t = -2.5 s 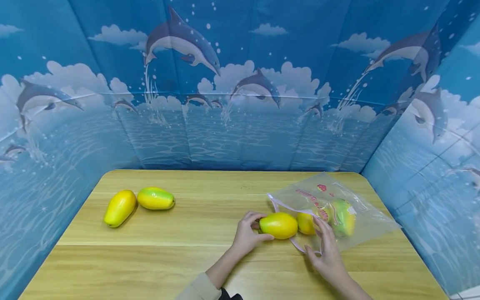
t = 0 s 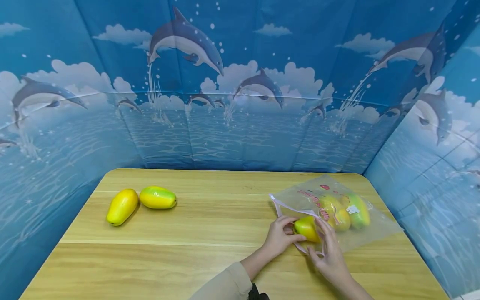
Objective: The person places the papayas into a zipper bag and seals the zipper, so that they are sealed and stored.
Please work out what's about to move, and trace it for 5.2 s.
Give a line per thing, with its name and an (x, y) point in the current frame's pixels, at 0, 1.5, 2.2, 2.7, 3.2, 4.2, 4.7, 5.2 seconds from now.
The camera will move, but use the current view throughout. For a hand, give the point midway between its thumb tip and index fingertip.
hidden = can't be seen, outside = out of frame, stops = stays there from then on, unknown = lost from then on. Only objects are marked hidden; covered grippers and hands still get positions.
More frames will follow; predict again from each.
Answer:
left hand: (310, 228) (312, 228) (263, 222) (219, 208) (165, 201) (125, 207) (120, 211) (121, 212)

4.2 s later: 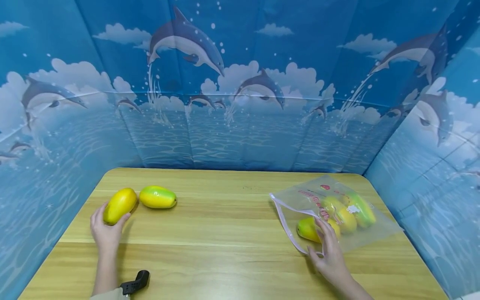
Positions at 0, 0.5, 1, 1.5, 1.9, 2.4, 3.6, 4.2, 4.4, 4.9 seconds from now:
yellow papaya: (121, 206) (122, 206) (123, 207) (118, 203) (138, 197) (169, 193) (254, 211) (274, 217) (277, 217) (285, 215)
left hand: (125, 209) (120, 212) (121, 214) (119, 211) (138, 205) (168, 201) (253, 214) (273, 220) (277, 219) (287, 217)

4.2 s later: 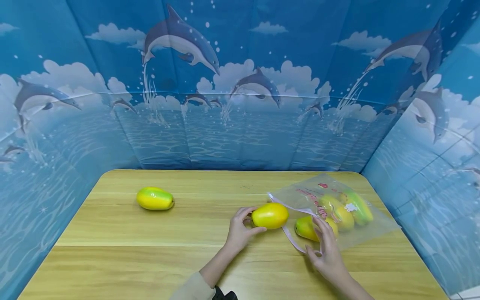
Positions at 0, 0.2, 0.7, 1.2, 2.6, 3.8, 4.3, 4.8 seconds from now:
yellow papaya: (270, 216) (274, 216) (282, 213) (292, 212) (303, 210) stops
left hand: (269, 218) (274, 218) (284, 215) (291, 215) (302, 214) (264, 207) (212, 195) (165, 190)

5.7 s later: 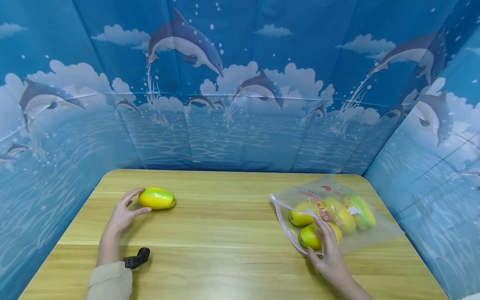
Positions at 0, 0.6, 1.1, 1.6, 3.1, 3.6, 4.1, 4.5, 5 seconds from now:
yellow papaya: (305, 212) (305, 212) (305, 212) (305, 212) (305, 212) (305, 212) (305, 212) (313, 205) (315, 200)
green and yellow papaya: (157, 198) (159, 196) (159, 196) (159, 195) (242, 213) (267, 220) (282, 224) (288, 221) (294, 219)
left hand: (154, 198) (157, 195) (159, 196) (159, 197) (242, 214) (267, 221) (283, 224) (289, 221) (295, 219)

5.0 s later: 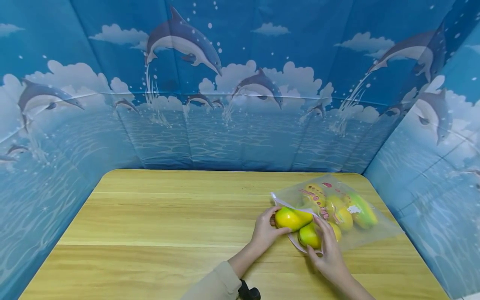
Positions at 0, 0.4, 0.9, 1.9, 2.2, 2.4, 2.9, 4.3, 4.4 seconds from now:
green and yellow papaya: (293, 218) (296, 217) (298, 216) (298, 214) (295, 213) (293, 213) (295, 213) (299, 212) (300, 211)

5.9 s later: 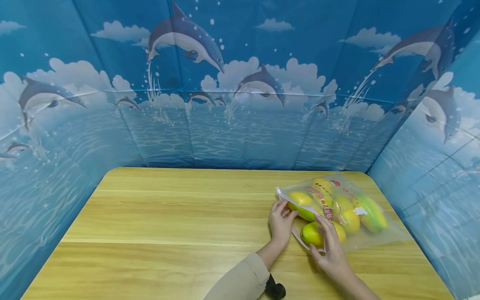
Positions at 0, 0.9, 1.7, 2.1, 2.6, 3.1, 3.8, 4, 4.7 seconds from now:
left hand: (301, 205) (300, 205) (292, 196) (294, 196) (291, 196) stops
right hand: (321, 232) (321, 232) (322, 232) (319, 232) (323, 218) (307, 183) (287, 183) (286, 186) (287, 189)

